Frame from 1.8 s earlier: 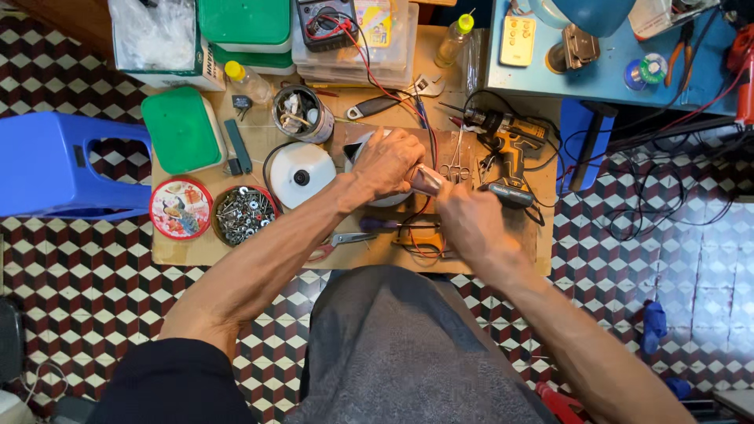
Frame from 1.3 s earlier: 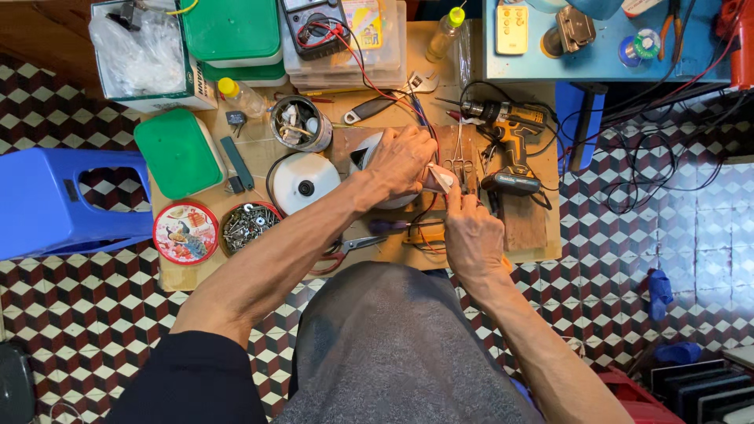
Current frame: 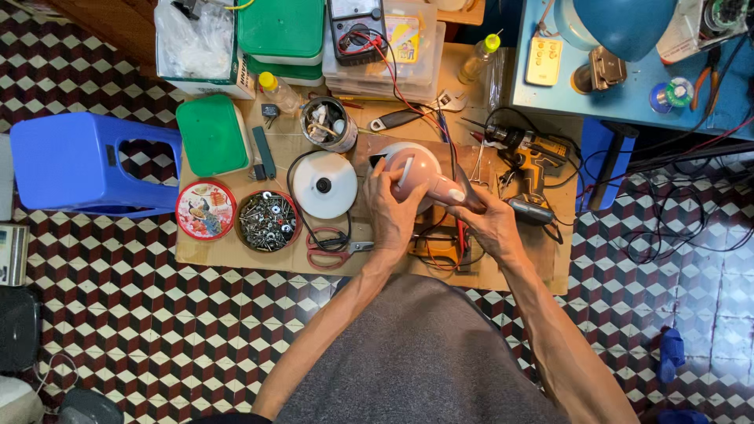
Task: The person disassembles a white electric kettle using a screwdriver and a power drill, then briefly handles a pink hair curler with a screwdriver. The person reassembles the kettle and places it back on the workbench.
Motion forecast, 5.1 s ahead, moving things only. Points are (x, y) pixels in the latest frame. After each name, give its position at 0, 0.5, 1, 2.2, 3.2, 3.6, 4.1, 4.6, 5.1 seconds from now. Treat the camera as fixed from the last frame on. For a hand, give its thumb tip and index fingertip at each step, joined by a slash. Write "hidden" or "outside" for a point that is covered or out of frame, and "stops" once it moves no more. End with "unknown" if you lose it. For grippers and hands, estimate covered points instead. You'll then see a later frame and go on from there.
white electric kettle: (408, 174) (432, 182) (418, 188) (414, 190) (415, 191) (413, 192) (412, 187) (421, 185) (424, 178)
pink kettle lid with steel underside: (412, 171) (439, 173) (421, 174) (419, 174) (423, 173) (419, 173) (412, 167) (424, 168) (425, 169)
flat metal blade tool with orange handle: (469, 192) (483, 188) (460, 194) (466, 208) (454, 202) (448, 205) (450, 197) stops
pink kettle handle cover: (451, 193) (477, 196) (461, 200) (456, 203) (453, 202) (453, 202) (448, 202) (462, 202) (462, 195)
left hand: (425, 186)/(401, 172) (446, 196)/(428, 161) (410, 148)/(413, 134) (397, 147)/(415, 126) (408, 146)/(421, 135) (402, 141)/(406, 130) (393, 134)/(394, 133) (423, 140)/(405, 131) (423, 140)/(401, 136)
right hand: (450, 210)/(455, 190) (475, 202)/(474, 185) (475, 202)/(470, 195) (463, 218)/(464, 207) (461, 208)/(458, 211) (467, 212)/(469, 208) (462, 200)/(461, 207) (467, 194)/(466, 199) (464, 199)/(465, 195)

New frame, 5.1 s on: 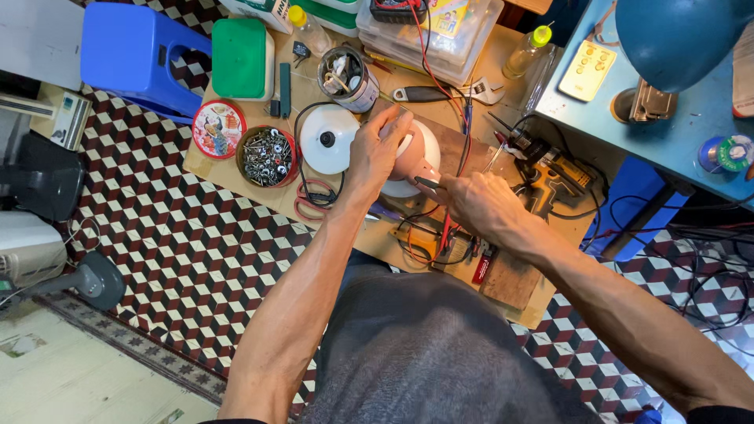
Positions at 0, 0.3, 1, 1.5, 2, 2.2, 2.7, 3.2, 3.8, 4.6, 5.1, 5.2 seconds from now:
white electric kettle: (408, 159) (410, 160) (413, 159) (408, 166) (390, 164) (395, 163) (395, 163) (395, 163) (395, 163) (402, 164) (403, 160) (415, 161)
pink kettle lid with steel underside: (408, 150) (406, 156) (403, 153) (419, 158) (342, 130) (348, 147) (348, 155) (346, 157) (322, 118) (302, 100) stops
flat metal blade tool with orange handle: (431, 184) (432, 183) (467, 181) (465, 181) (470, 182) (487, 225) (444, 259) (431, 250) (402, 236) (498, 211) (485, 239) (485, 239)
pink kettle handle cover: (431, 186) (435, 189) (445, 178) (445, 184) (431, 184) (441, 186) (441, 186) (441, 186) (441, 186) (441, 186) (434, 177) (437, 189)
left hand: (408, 116)/(396, 108) (407, 117)/(396, 112) (410, 162)/(392, 113) (408, 185)/(431, 163) (327, 79)/(353, 103) (311, 95)/(341, 117) (310, 109)/(337, 115) (306, 118)/(333, 125) (284, 107)/(300, 110) (354, 155)/(365, 150) (359, 158)/(377, 173) (368, 140)/(385, 159)
right hand: (438, 192)/(446, 190) (439, 181)/(447, 197) (439, 202)/(465, 171) (442, 198)/(458, 188) (437, 200)/(451, 187) (441, 219)/(464, 211) (410, 253)/(419, 249) (394, 248)/(406, 247) (366, 237)/(382, 227) (473, 224)/(503, 199) (420, 188)/(434, 185) (413, 198)/(425, 189)

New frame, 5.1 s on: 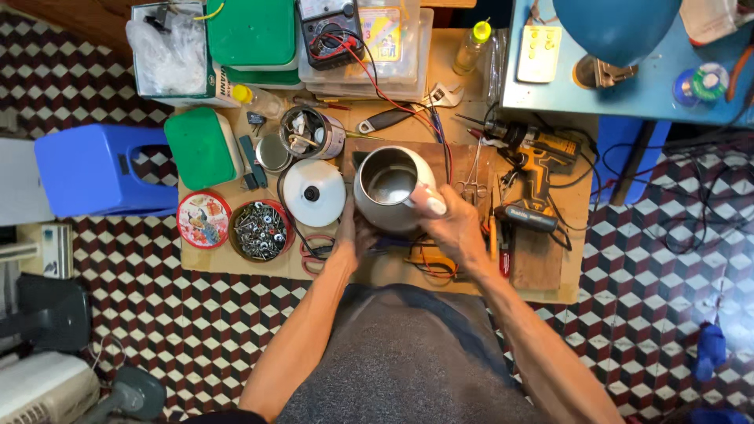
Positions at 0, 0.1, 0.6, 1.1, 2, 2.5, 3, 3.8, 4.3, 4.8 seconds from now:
white electric kettle: (392, 188) (405, 187) (434, 152) (434, 152) (389, 195) (390, 196) (395, 193) (392, 192) (401, 199) (373, 197)
pink kettle handle cover: (430, 203) (438, 214) (453, 202) (456, 200) (436, 203) (444, 212) (448, 206) (444, 203) (457, 195) (415, 172)
left hand: (350, 198)/(371, 205) (353, 180)/(375, 190) (387, 126)/(397, 128) (388, 124)/(398, 127) (338, 219)/(336, 211) (342, 219)/(334, 205) (343, 214)/(334, 199) (342, 219)/(332, 202) (330, 215)/(335, 203) (314, 232)/(311, 217)
right hand: (420, 216)/(432, 207) (418, 228)/(425, 215) (426, 216)/(438, 201) (429, 212)/(436, 195) (455, 182)/(424, 188) (463, 179)/(432, 189) (468, 181)/(436, 195) (466, 183)/(439, 175) (434, 213)/(433, 214) (404, 207)/(408, 195)

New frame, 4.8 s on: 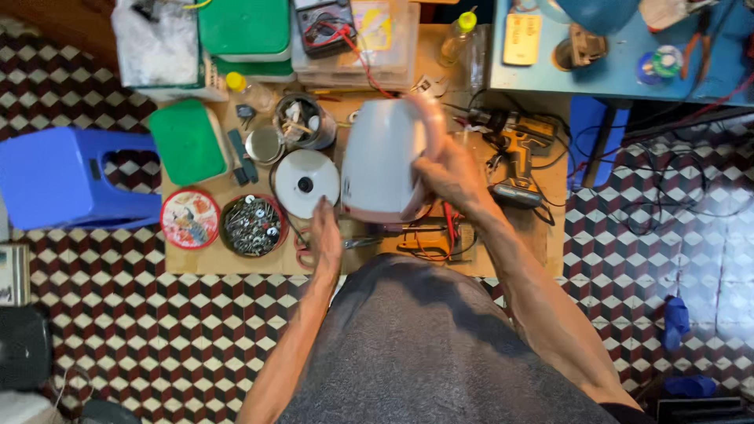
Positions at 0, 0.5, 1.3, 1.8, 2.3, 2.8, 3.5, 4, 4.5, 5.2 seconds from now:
white electric kettle: (386, 161) (396, 166) (416, 181) (398, 173) (394, 173) (393, 170) (394, 169) (395, 167) (397, 178) (393, 178)
yellow and black cordless drill: (518, 141) (518, 141) (553, 135) (567, 234) (513, 227) (507, 202) (491, 176) (499, 177) (513, 178) (530, 173)
pink kettle handle cover: (431, 130) (401, 161) (409, 170) (414, 170) (416, 170) (416, 169) (416, 166) (419, 164) (420, 163) hidden
left hand: (330, 198)/(322, 187) (388, 170)/(393, 132) (425, 170)/(405, 173) (429, 168)/(410, 176) (430, 171)/(411, 175) (430, 172)/(411, 175) (424, 178)/(417, 171) (429, 171)/(413, 172) (432, 173)/(425, 150) (434, 159)/(423, 151)
right hand: (421, 165)/(421, 157) (422, 162)/(418, 136) (529, 161)/(542, 162) (535, 240)/(548, 224) (482, 241)/(492, 225) (485, 226)/(497, 206) (470, 197)/(478, 171) (469, 194)/(476, 178) (485, 206)/(486, 179) (512, 207)/(516, 180)

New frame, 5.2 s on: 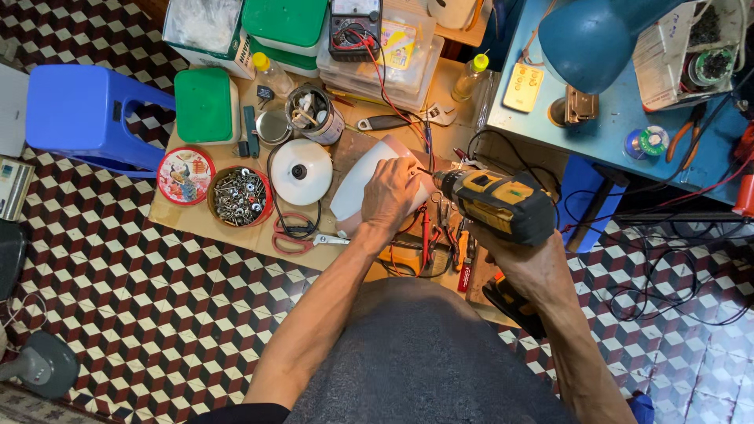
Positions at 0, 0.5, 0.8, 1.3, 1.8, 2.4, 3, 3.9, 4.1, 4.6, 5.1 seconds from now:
white electric kettle: (377, 186) (379, 188) (381, 189) (381, 188) (388, 183) (390, 183) (389, 161) (386, 161) (386, 164) stops
yellow and black cordless drill: (502, 208) (526, 226) (523, 216) (521, 217) (472, 224) (478, 228) stops
round red picture tin lid, gold inside: (186, 175) (186, 175) (186, 175) (186, 175) (186, 175) (186, 175) (205, 166) (199, 165) (194, 170) (243, 194) (250, 198)
pink kettle handle cover: hidden hidden hidden hidden hidden (383, 211) (395, 186) (389, 190) (390, 194) stops
left hand: (419, 178)/(411, 168) (420, 174)/(410, 173) (424, 171)/(413, 168) (418, 173)/(414, 160) (418, 168)/(402, 170) (323, 178)/(320, 174) (202, 177)/(197, 177) (189, 166)/(190, 175) (218, 185)/(216, 191) (297, 225)/(286, 220) (276, 197)/(273, 196)
right hand: (472, 231)/(483, 209) (495, 243)/(506, 231) (490, 236)/(498, 226) (496, 233)/(504, 218) (478, 248)/(489, 203) (396, 175)/(404, 154) (403, 143)/(409, 133) (402, 145)/(405, 134) (402, 149)/(406, 138) stops

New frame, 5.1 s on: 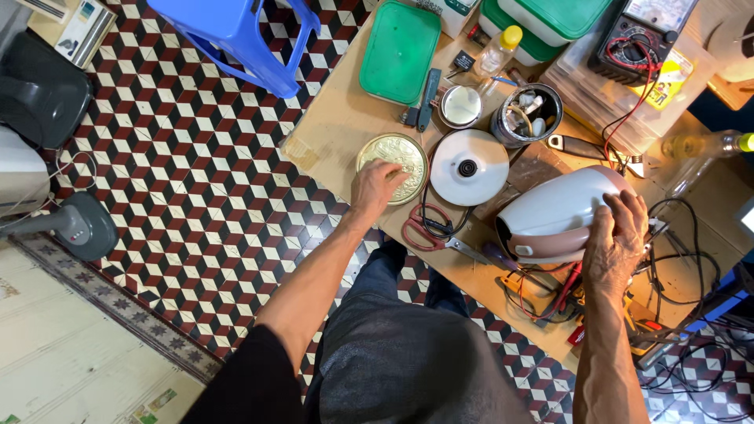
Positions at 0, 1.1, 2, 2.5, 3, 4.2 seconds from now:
white electric kettle: (565, 214) (572, 226) (583, 234) (564, 210) (567, 215) (594, 221)
pink kettle handle cover: (551, 245) (556, 229) (560, 253) (572, 255) (574, 263) (618, 302)
left hand: (403, 174)/(398, 169) (509, 229)/(521, 196) (553, 233)/(551, 227) (607, 289)/(574, 261) (581, 282)/(561, 262) (578, 212)/(592, 179)
right hand: (604, 210)/(606, 196) (600, 257)/(611, 231) (585, 283)/(601, 268) (554, 268)/(551, 260) (546, 268)/(547, 260) (589, 305)/(591, 292)

